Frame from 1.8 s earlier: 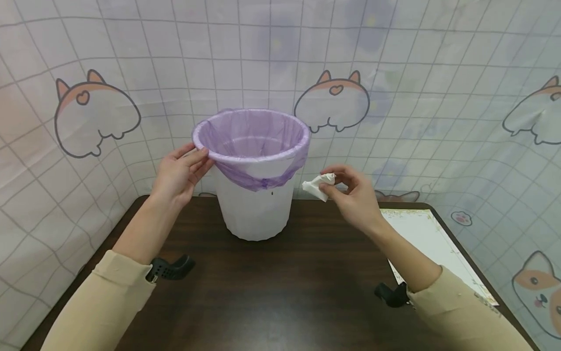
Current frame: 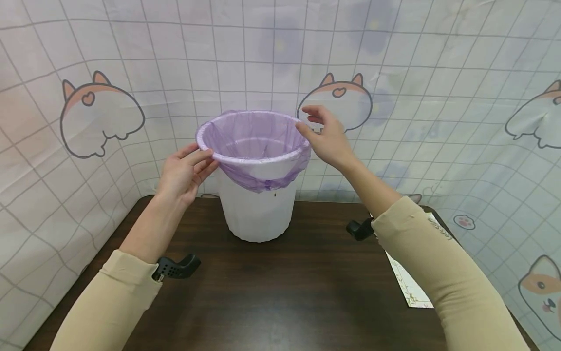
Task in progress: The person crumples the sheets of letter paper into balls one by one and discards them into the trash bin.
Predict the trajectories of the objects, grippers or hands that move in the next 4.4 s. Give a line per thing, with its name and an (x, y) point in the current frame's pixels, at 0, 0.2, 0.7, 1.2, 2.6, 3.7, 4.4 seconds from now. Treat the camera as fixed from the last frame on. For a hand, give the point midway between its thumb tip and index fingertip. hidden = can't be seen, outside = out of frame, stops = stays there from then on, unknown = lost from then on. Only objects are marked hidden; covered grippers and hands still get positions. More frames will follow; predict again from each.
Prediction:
white letter paper with floral border: (411, 286) (411, 286) (411, 286) (411, 286) (418, 259) (383, 278) (367, 278)
left hand: (208, 147) (208, 148) (209, 148) (208, 148) (239, 229) (271, 261) (287, 263)
right hand: (298, 121) (311, 128) (338, 165) (364, 202) (404, 239) (381, 249) (379, 249)

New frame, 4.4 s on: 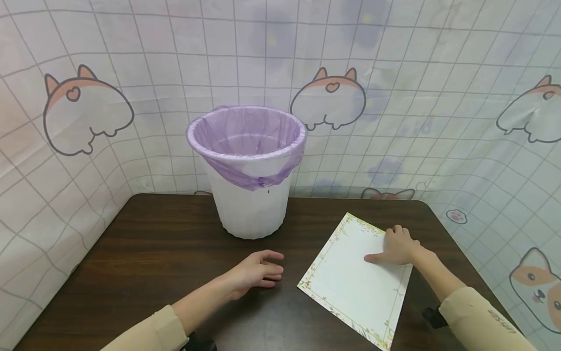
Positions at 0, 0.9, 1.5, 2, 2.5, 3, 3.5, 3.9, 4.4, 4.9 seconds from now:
white letter paper with floral border: (360, 274) (338, 271) (328, 273) (319, 270) (306, 268) (295, 272) (288, 271) (284, 275) (280, 285) (285, 285)
left hand: (281, 260) (289, 265) (275, 264) (258, 250) (243, 245) (247, 268) (246, 261) (250, 254) (255, 249) (260, 247)
right hand: (373, 245) (356, 242) (354, 231) (355, 225) (347, 238) (342, 241) (337, 239) (321, 251) (306, 263) (296, 267)

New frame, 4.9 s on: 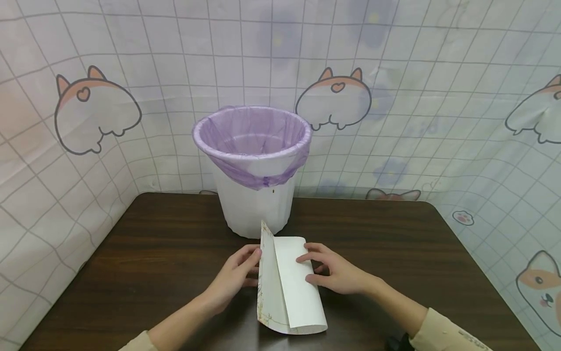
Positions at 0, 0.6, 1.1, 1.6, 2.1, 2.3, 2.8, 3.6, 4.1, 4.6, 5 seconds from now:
white letter paper with floral border: (289, 284) (287, 284) (291, 282) (289, 281) (290, 273) (289, 272) (290, 265) (296, 246) (293, 244) (289, 242) (287, 241)
left hand: (265, 246) (270, 250) (278, 256) (275, 253) (275, 249) (275, 249) (278, 247) (284, 251) (288, 250) (282, 245) (278, 244)
right hand: (301, 266) (296, 267) (296, 266) (300, 257) (304, 265) (304, 262) (295, 251) (296, 240) (293, 240) stops

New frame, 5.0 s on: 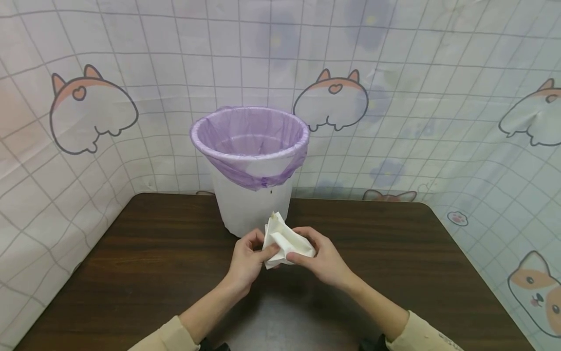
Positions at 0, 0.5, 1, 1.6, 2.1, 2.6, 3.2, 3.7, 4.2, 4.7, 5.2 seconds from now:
left hand: (276, 245) (283, 242) (279, 231) (276, 228) (278, 231) (270, 222) (275, 226) (275, 232) (283, 226) (281, 232) (284, 237)
right hand: (288, 242) (294, 247) (293, 235) (294, 234) (305, 222) (303, 224) (303, 239) (296, 245) (292, 251) (296, 246) (293, 239)

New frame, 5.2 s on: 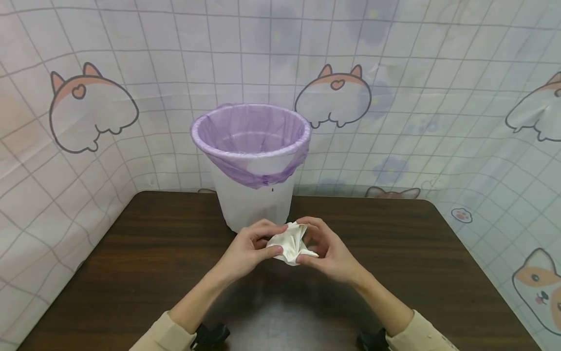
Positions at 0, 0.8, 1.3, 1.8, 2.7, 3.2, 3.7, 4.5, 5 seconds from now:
white letter paper with floral border: (292, 242) (293, 233) (294, 239) (297, 232) (290, 226) (292, 223) (294, 227) (289, 226) (290, 227)
left hand: (285, 236) (278, 227) (282, 228) (287, 225) (283, 219) (285, 218) (290, 220) (287, 224) (286, 227)
right hand: (295, 237) (300, 233) (298, 243) (300, 238) (296, 227) (294, 227) (298, 230) (296, 231) (296, 224)

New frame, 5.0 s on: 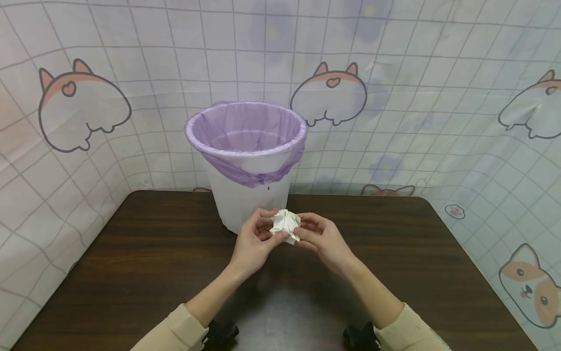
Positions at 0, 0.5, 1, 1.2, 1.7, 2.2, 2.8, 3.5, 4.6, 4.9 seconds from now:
white letter paper with floral border: (286, 225) (288, 226) (290, 228) (290, 230) (292, 230) (291, 233) (292, 237) (290, 233) (289, 228) (286, 228)

